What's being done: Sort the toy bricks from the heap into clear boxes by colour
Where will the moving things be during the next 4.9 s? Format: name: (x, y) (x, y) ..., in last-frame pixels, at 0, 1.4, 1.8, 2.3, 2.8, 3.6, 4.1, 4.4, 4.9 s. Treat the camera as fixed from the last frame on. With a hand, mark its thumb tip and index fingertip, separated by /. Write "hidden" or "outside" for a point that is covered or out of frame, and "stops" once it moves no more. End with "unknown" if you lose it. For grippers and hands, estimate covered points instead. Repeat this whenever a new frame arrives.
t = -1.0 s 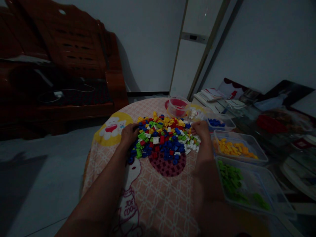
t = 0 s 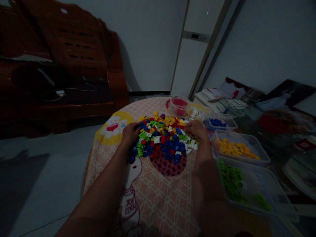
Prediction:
large white square brick: (157, 140) (157, 140) (157, 140) (157, 140) (157, 140) (157, 140) (157, 140) (157, 140) (163, 135)
small white toy brick: (170, 129) (170, 129) (170, 129) (176, 129) (181, 121) (190, 122) hidden hidden hidden
right hand: (184, 132)/(185, 131) (191, 116)/(192, 116) (169, 128)/(171, 130) (178, 132)/(176, 132) (181, 127)/(178, 127) (189, 118)/(192, 118) (186, 120)/(187, 118) (164, 134)/(163, 133) (165, 139)/(167, 139)

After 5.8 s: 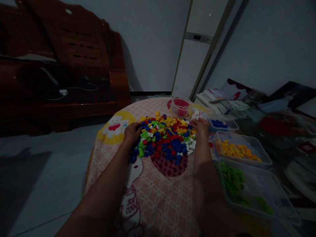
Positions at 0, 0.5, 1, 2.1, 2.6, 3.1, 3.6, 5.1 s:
red toy brick: (211, 145) (211, 145) (211, 145) (205, 144) (204, 144) (204, 144) (204, 144) hidden
right hand: (190, 118)/(196, 118) (197, 117)/(200, 114) (179, 132)/(181, 134) (208, 130)/(206, 129) (196, 130)/(194, 132) (199, 126)/(195, 127) (201, 136)/(200, 135) (188, 131)/(190, 133)

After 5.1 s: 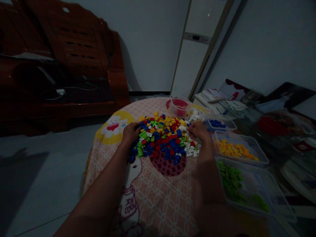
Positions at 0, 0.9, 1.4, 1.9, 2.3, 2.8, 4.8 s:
right hand: (186, 131)/(188, 133) (190, 125)/(190, 126) (186, 132)/(188, 132) (179, 133)/(180, 132) (173, 139)/(174, 138) (176, 126)/(180, 129) unknown

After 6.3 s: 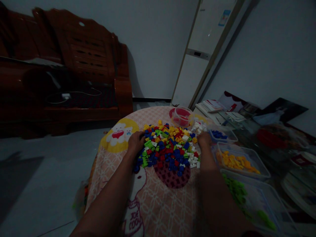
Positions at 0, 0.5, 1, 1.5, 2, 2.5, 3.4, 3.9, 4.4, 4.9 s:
blue toy brick: hidden hidden hidden hidden hidden hidden hidden (188, 144) (200, 134) hidden
right hand: (199, 136)/(199, 133) (196, 116)/(197, 110) (185, 143)/(183, 145) (183, 150)/(183, 151) (181, 139)/(182, 138) (190, 120)/(190, 117) (184, 146)/(183, 144) (187, 143)/(189, 143) (201, 132)/(200, 130) (202, 133)/(201, 130)

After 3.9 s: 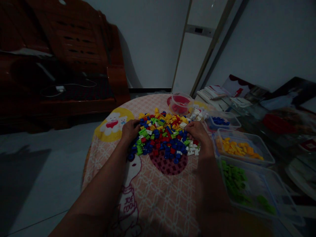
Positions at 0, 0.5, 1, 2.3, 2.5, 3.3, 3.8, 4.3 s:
blue toy brick: (186, 132) (199, 121) hidden hidden hidden hidden hidden hidden
right hand: (185, 130)/(186, 130) (199, 118)/(199, 117) (200, 120)/(200, 117) (193, 133)/(191, 136) (196, 133)/(193, 134) (198, 130)/(195, 129) (189, 129)/(188, 131) (190, 137)/(189, 137)

